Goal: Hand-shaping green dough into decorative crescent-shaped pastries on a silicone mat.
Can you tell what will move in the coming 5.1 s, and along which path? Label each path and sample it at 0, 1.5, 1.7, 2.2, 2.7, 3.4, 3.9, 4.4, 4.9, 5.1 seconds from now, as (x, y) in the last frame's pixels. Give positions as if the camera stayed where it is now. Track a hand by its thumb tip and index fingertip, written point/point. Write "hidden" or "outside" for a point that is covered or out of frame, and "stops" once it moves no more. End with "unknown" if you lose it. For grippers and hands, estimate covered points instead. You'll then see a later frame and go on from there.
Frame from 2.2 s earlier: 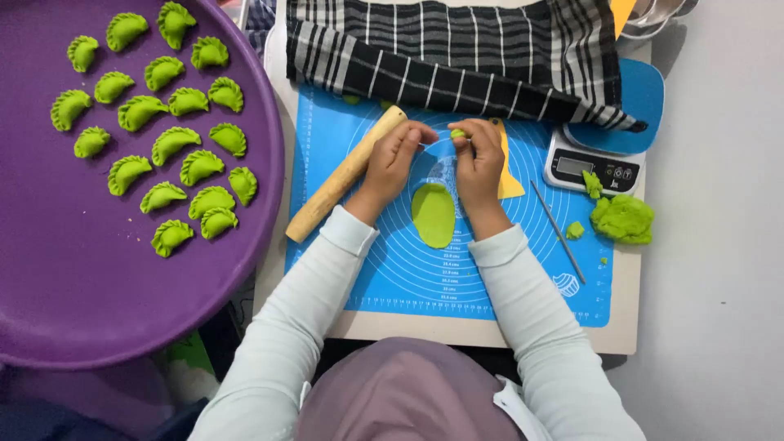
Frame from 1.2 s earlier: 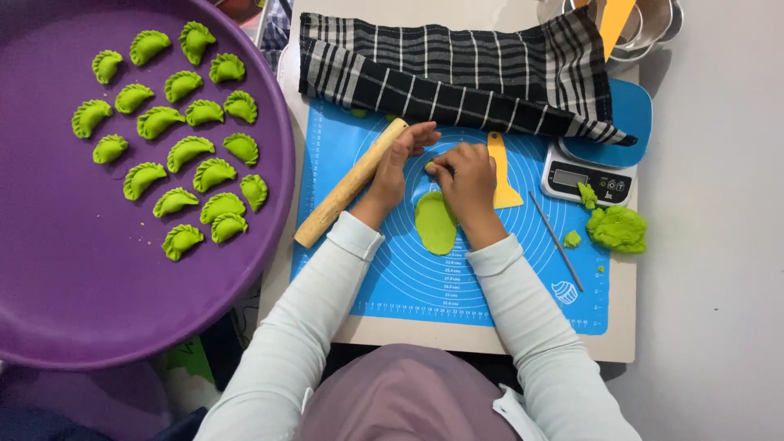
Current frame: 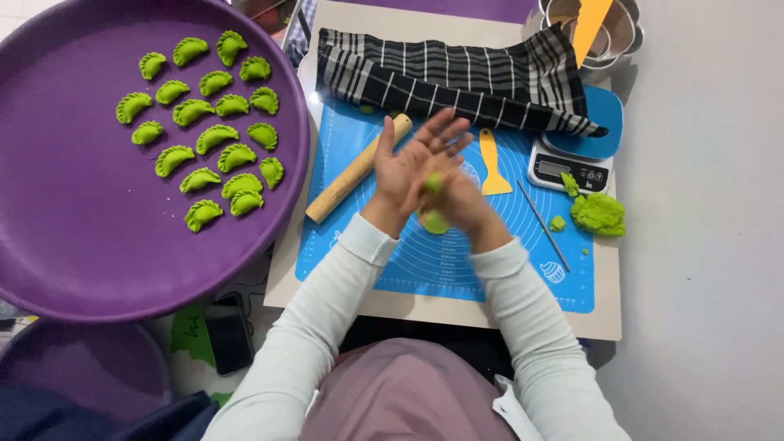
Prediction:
small green dough ball: (432, 183) (423, 159) (424, 158) (429, 156) (433, 153) (442, 148) (444, 150) (445, 141) stops
left hand: (381, 119)/(451, 109) (419, 150)/(427, 160) (419, 148)/(430, 164) (428, 163)/(440, 157) (424, 159)/(436, 154) (421, 155)/(431, 144) stops
right hand: (416, 197)/(413, 189) (409, 163)/(413, 146) (412, 159)/(414, 149) (436, 162)/(419, 142) (432, 156)/(424, 155) (433, 147)/(429, 140) (450, 140)/(439, 145) (443, 142)/(445, 121) (440, 143)/(437, 129) (443, 142)/(434, 144)

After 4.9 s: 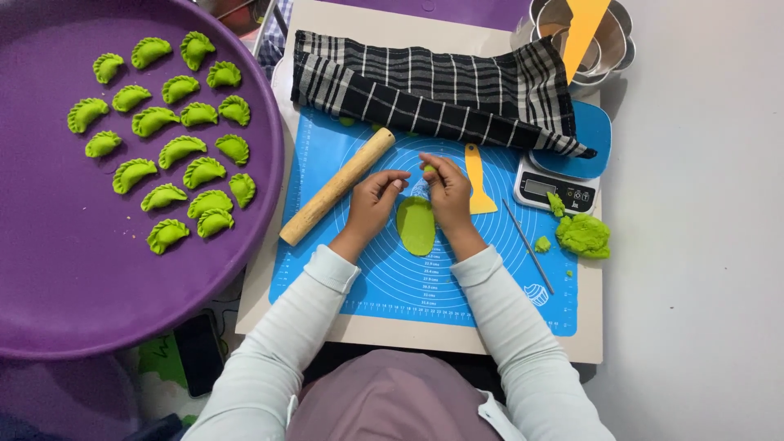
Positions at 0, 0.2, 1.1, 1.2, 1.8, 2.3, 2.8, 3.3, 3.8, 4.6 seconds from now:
small green dough ball: (429, 170) (431, 170) (443, 170) (450, 166) (448, 168) (452, 164) (456, 159) (446, 167) (429, 177) (403, 192)
left hand: (399, 179)/(411, 172) (398, 179)/(411, 172) (399, 180)/(411, 174) (399, 180)/(411, 175) (398, 181)/(410, 174) (398, 181)/(410, 175) (398, 181)/(410, 175) (399, 182)/(412, 174) (400, 181)/(412, 173) (409, 191)/(418, 194)
right hand: (423, 169)/(421, 154) (426, 168)/(417, 170) (438, 167)/(429, 168) (447, 162)/(435, 168) (445, 162)/(436, 159) (471, 175)/(452, 193) (453, 162)/(465, 135) (446, 167)/(433, 159) (442, 169)/(427, 167) (403, 195)/(400, 178)

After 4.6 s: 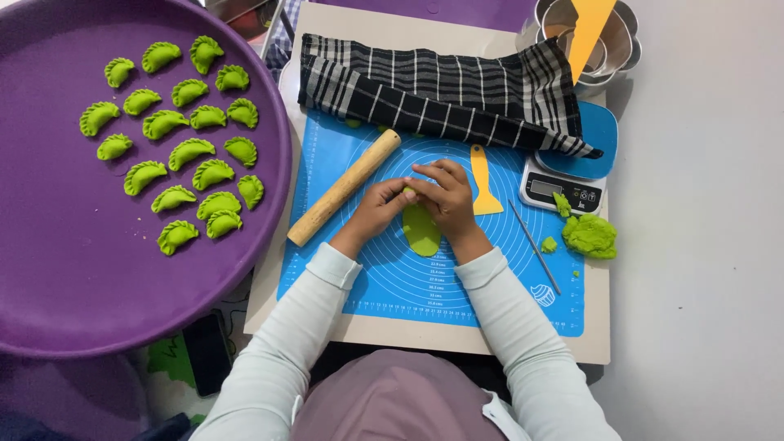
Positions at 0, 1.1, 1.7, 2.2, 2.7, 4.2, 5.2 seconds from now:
right hand: (409, 195)/(406, 178) (415, 201)/(403, 175) (408, 198)/(403, 175) (415, 179)/(406, 178) (406, 190)/(404, 179) (409, 192)/(405, 184) (395, 202)/(402, 170)

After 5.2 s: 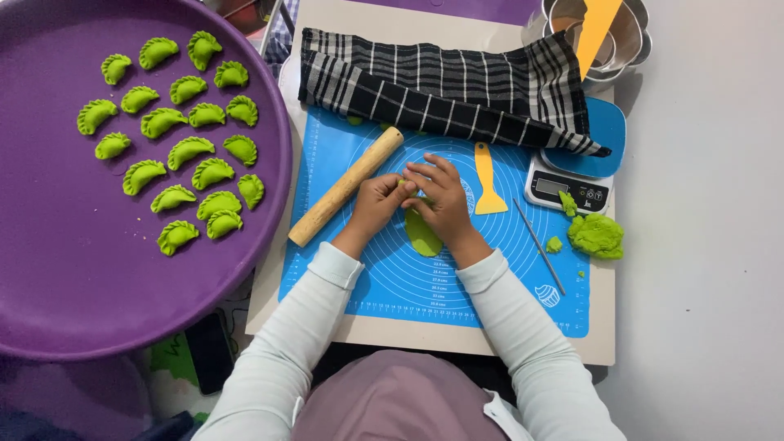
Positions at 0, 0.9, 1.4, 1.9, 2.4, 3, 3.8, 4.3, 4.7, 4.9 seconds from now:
left hand: (413, 183)/(411, 198) (418, 189)/(424, 196) (410, 177)/(416, 180) (416, 184)/(424, 186) (411, 179)/(418, 192) (423, 188)/(416, 179) (421, 186)/(419, 175) (418, 182)/(419, 179) (411, 179)/(419, 175) (424, 191)/(425, 174)
right hand: (397, 203)/(404, 170) (415, 201)/(399, 177) (398, 200)/(404, 167) (407, 185)/(401, 177) (403, 188)/(401, 171) (405, 186)/(403, 171) (411, 187)/(418, 170) stops

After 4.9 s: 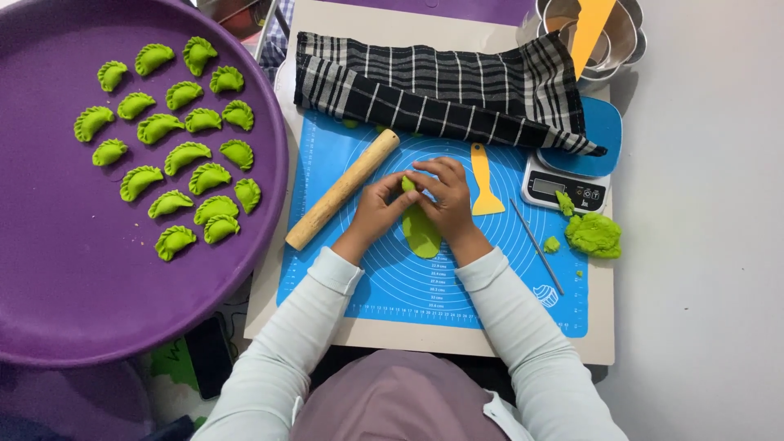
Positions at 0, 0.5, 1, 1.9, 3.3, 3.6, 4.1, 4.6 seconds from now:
left hand: (421, 193)/(421, 176) (424, 193)/(424, 194) (422, 195)/(423, 183) (415, 189)/(428, 182) (411, 188)/(418, 203) (414, 187)/(429, 185) (403, 183)/(416, 182) (414, 189)/(421, 190)

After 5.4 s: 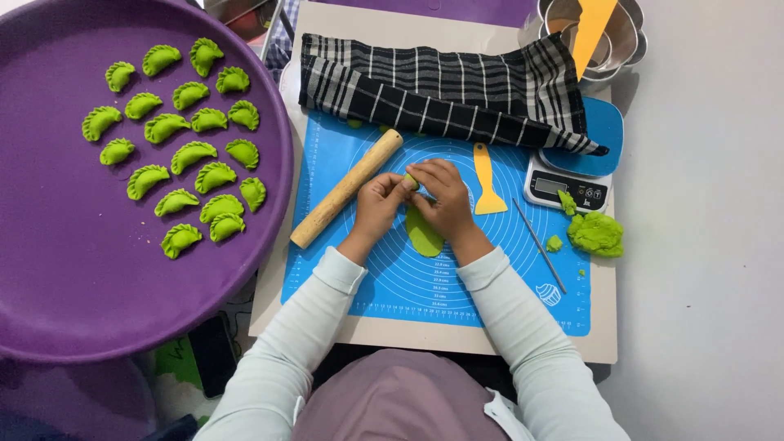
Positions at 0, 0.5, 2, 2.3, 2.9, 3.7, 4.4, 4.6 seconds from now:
right hand: (407, 188)/(407, 168) (409, 192)/(406, 174) (417, 182)/(424, 169) (414, 187)/(404, 166) (421, 191)/(410, 168) (404, 196)/(402, 164) stops

